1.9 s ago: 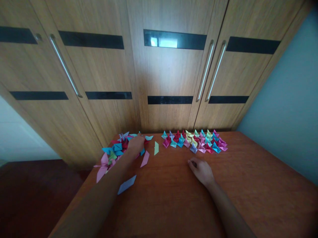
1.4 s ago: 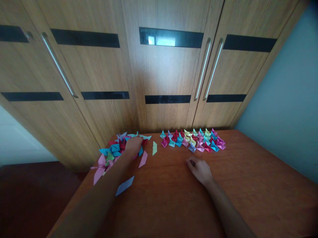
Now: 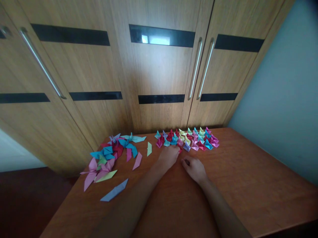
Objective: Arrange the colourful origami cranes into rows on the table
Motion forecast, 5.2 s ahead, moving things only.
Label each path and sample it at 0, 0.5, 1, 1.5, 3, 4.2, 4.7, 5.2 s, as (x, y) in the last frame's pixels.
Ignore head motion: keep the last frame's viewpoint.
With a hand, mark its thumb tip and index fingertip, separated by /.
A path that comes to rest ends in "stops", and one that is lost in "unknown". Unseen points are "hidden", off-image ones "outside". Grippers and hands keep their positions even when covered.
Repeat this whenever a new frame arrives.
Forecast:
small blue origami boat: (109, 157) (109, 157) (109, 157) (109, 157) hidden hidden (136, 146) (167, 172)
left hand: (179, 152)/(179, 153) (181, 151)/(181, 152) (180, 151)/(180, 151) (180, 152)/(180, 152) (121, 157)/(124, 152) (115, 156)/(118, 149) (135, 155)/(140, 149) (163, 177)/(170, 172)
right hand: (183, 160)/(184, 165) (183, 160)/(184, 164) (183, 160)/(184, 165) (184, 161)/(184, 165) (174, 166)/(175, 169) (171, 163)/(172, 167) (171, 164)/(172, 168) (170, 166)/(169, 168)

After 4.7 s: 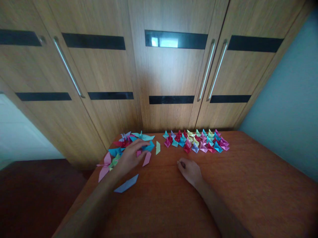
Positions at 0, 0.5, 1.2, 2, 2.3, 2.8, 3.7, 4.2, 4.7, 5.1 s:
small blue origami boat: (148, 143) (176, 170) (174, 169) (176, 162) (180, 152) (181, 148) stops
left hand: (147, 151)/(151, 146) (172, 174)/(179, 170) (168, 168)/(171, 163) (172, 165)/(176, 165) (178, 156)/(181, 157) (181, 151)/(183, 152) (148, 158)/(149, 157) (111, 169)/(112, 166) stops
right hand: (179, 162)/(180, 167) (179, 164)/(178, 166) (179, 164)/(178, 161) (183, 161)/(182, 164) (188, 160)/(188, 163) stops

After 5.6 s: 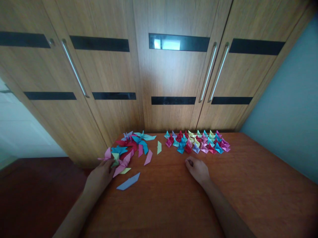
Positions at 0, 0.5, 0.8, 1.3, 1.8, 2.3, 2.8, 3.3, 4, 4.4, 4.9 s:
small light green origami boat: (116, 159) (118, 159) (116, 158) (150, 153) (173, 166) (179, 168) (173, 153) (174, 149) stops
left hand: (115, 166)/(115, 163) (114, 167)/(114, 164) (111, 165)/(111, 162) (147, 157)/(149, 154) (166, 168)/(169, 169) (173, 171)/(175, 170) (171, 156)/(173, 158) (173, 150)/(174, 152) (174, 149)/(175, 152) (174, 150)/(176, 152) (152, 165)/(155, 163)
right hand: (188, 161)/(188, 165) (188, 161)/(188, 165) (188, 161)/(188, 165) (188, 161)/(187, 164) (180, 164)/(178, 161) (184, 161)/(182, 163) (184, 160)/(182, 162) (184, 162)/(182, 164) stops

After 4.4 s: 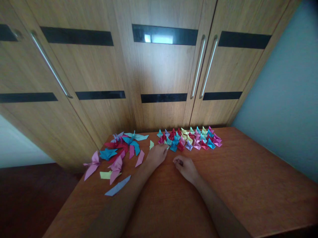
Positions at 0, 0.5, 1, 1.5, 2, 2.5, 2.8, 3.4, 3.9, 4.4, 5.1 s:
pink origami crane: (116, 169) (116, 169) (116, 169) (116, 169) (119, 160) (165, 162) (163, 166) (165, 168) (165, 162) (164, 161) (167, 161)
flat lavender folded paper: (118, 186) (118, 186) (123, 183) (123, 179) stops
left hand: (166, 150)/(168, 151) (142, 168)/(145, 166) (121, 197)/(124, 187) (114, 187)/(117, 185) (113, 170)/(115, 168) (157, 162)/(158, 166) (157, 167)/(159, 161) (159, 168)/(160, 173) (154, 165)/(154, 167) (157, 165)/(158, 166) (161, 165)/(163, 159)
right hand: (176, 162)/(174, 164) (176, 162)/(174, 164) (176, 162)/(174, 164) (176, 162)/(174, 164) (175, 162)/(174, 164) (174, 157)/(169, 161) (167, 166)/(166, 167) (171, 167)/(170, 169) (178, 160)/(178, 163) (182, 159)/(180, 159) (173, 163)/(173, 164)

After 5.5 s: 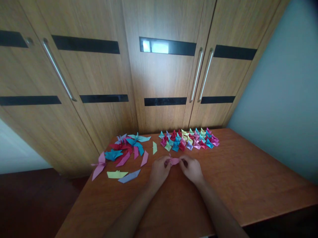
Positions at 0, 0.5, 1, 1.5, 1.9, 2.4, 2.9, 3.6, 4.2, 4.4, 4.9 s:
pink origami crane: (174, 161) (175, 160) (177, 162) (177, 153) (177, 153) (178, 152) (174, 154) stops
pink origami crane: (99, 165) (99, 165) (99, 165) (99, 165) (99, 165) (99, 165) (99, 165) (101, 163) (154, 160) (174, 169) (170, 170)
left hand: (171, 163)/(174, 162) (174, 162)/(177, 162) (175, 160)/(176, 162) (175, 153)/(177, 156) (176, 152)/(178, 153) (176, 152)/(178, 152) (149, 152)/(150, 149) (105, 164)/(101, 164) (155, 163)/(156, 152) (175, 174)/(181, 160) (167, 162)/(168, 159)
right hand: (182, 161)/(179, 162) (187, 158)/(186, 160) (187, 159)/(186, 161) (188, 157)/(187, 160) (188, 157)/(187, 160) (188, 158)/(187, 161) (184, 161)/(182, 163) (181, 164)/(179, 167) (180, 160)/(175, 164) (180, 161)/(176, 162) (179, 164)/(176, 162)

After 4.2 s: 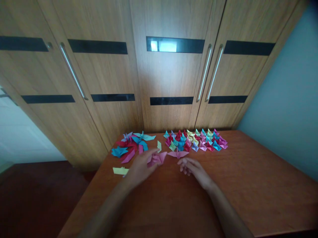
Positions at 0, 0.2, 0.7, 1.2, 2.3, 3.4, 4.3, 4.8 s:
pink origami crane: (158, 159) (177, 169) (173, 170) (175, 167) (179, 169) (175, 162) (177, 166) (194, 153)
left hand: (158, 162)/(160, 151) (178, 174)/(185, 160) (170, 162)/(172, 158) (171, 167)/(171, 164) (171, 171)/(172, 172) (166, 160)/(166, 164) (173, 167)/(173, 173) (172, 165)/(174, 173)
right hand: (184, 160)/(179, 164) (184, 162)/(179, 162) (182, 165)/(180, 162) (182, 165)/(179, 163) (189, 167)/(188, 171) (189, 155)/(188, 164) (181, 169)/(180, 171) (200, 156)/(200, 156)

